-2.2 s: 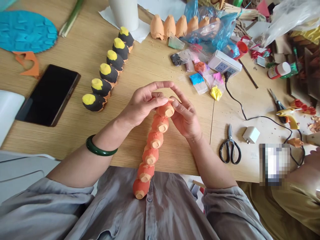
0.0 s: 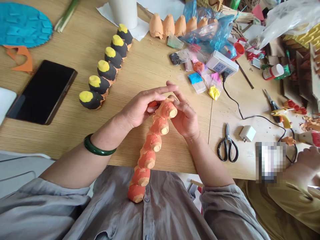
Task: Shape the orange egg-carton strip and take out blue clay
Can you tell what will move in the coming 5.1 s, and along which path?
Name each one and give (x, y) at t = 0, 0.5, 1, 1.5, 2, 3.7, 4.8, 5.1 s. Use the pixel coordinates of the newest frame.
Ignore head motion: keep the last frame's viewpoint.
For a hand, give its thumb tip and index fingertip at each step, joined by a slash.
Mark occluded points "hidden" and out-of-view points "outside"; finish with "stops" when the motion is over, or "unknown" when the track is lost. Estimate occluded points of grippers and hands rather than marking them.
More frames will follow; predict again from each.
orange clay-covered egg-carton strip: (150, 150) (151, 149) (151, 149) (152, 150) (151, 150) (156, 141) (162, 142) (159, 141)
left hand: (168, 96)/(177, 90) (172, 96)/(175, 96) (171, 98)/(177, 87) (169, 103)/(177, 90) (172, 102)/(176, 91) (173, 93)/(173, 96) (174, 105)/(173, 92) (173, 105)/(173, 92)

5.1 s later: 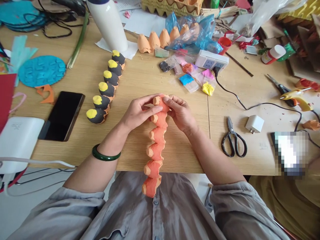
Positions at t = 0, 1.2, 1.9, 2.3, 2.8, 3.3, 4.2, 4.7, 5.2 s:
orange clay-covered egg-carton strip: (157, 143) (165, 146) (164, 148) (161, 142) stops
small lump of orange clay: hidden hidden (144, 113) (146, 107) (147, 101) (150, 107) (159, 101) (155, 99) (154, 101)
left hand: (164, 108)/(165, 97) (168, 106)/(158, 112) (163, 102)/(155, 113) (158, 97)/(154, 105) (141, 77)/(151, 89) (138, 68)/(162, 89) (162, 95)/(159, 101) (163, 101)/(159, 97) (161, 104)/(161, 99)
right hand: (161, 93)/(167, 105) (168, 96)/(164, 103) (167, 99)/(165, 105) (161, 96)/(158, 100) (169, 97)/(162, 93) (151, 111)/(153, 106) (160, 100)/(160, 105) (161, 102)/(156, 102) (159, 102)/(157, 102)

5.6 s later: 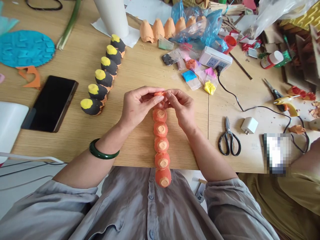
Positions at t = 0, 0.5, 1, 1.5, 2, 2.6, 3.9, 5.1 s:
left hand: (167, 96)/(165, 91) (166, 94)/(162, 90) (163, 96)/(162, 87) (167, 94)/(162, 91) (166, 90)/(161, 96) (166, 90)/(160, 100) (156, 91)/(156, 91) (158, 102)/(158, 103)
right hand: (165, 91)/(163, 97) (169, 98)/(159, 96) (171, 93)/(159, 97) (167, 93)/(164, 92) (160, 100)/(159, 93) (162, 95)/(161, 94) (171, 89)/(167, 92) (173, 88)/(172, 95)

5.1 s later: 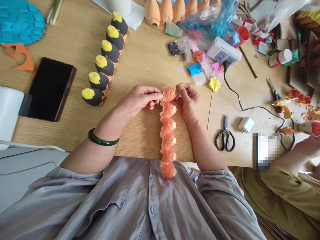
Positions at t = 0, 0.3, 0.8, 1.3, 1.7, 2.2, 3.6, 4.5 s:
orange clay-covered egg-carton strip: (168, 132) (170, 132) (171, 131) (170, 131) (171, 132) (171, 131) (175, 130) (174, 128)
left hand: (162, 97)/(162, 98) (163, 96)/(163, 98) (167, 92)/(164, 99) (161, 96)/(164, 97) (160, 98)/(164, 97) (166, 100)/(164, 100) (173, 96)/(162, 100) (170, 93)/(161, 98)
right hand: (179, 84)/(176, 90) (174, 88)/(172, 90) (166, 96)/(160, 96) (165, 96)/(160, 98) (165, 97)/(160, 99) (165, 98)/(158, 93) (169, 87)/(165, 86) (172, 84)/(167, 86)

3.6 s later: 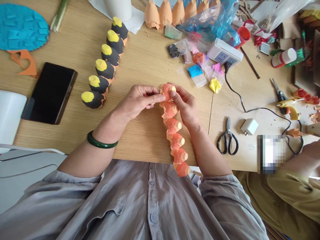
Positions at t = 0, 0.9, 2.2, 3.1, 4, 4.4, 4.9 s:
left hand: (172, 98)/(161, 101) (170, 94)/(161, 100) (170, 101)/(163, 103) (172, 97)/(157, 102) (165, 102)/(157, 106) (167, 105)/(159, 106) (170, 101)/(156, 107)

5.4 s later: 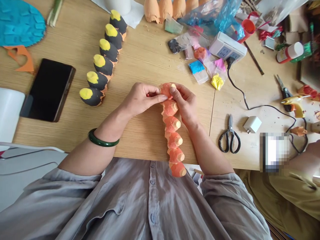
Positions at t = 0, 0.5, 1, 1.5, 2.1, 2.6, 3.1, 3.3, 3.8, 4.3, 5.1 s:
small lump of orange clay: hidden hidden hidden hidden (158, 95) (167, 88) (167, 94) (165, 93) (167, 90) (163, 89) (158, 86)
left hand: (172, 96)/(156, 104) (166, 100)/(157, 104) (168, 91)/(161, 97) (161, 79)/(160, 86) (154, 57)/(173, 72) (171, 85)/(171, 90) (171, 90)/(171, 89) (170, 86)/(169, 92) (171, 87)/(166, 96) (172, 86)/(165, 97) (161, 77)/(163, 83)
right hand: (168, 84)/(166, 87) (172, 82)/(169, 83) (172, 82)/(172, 82) (177, 83)/(175, 81) (160, 100)/(158, 94) (169, 92)/(170, 90) (169, 92)/(163, 90) (168, 93)/(164, 92) (169, 95)/(163, 89) (168, 95)/(164, 95) (180, 87)/(172, 79)

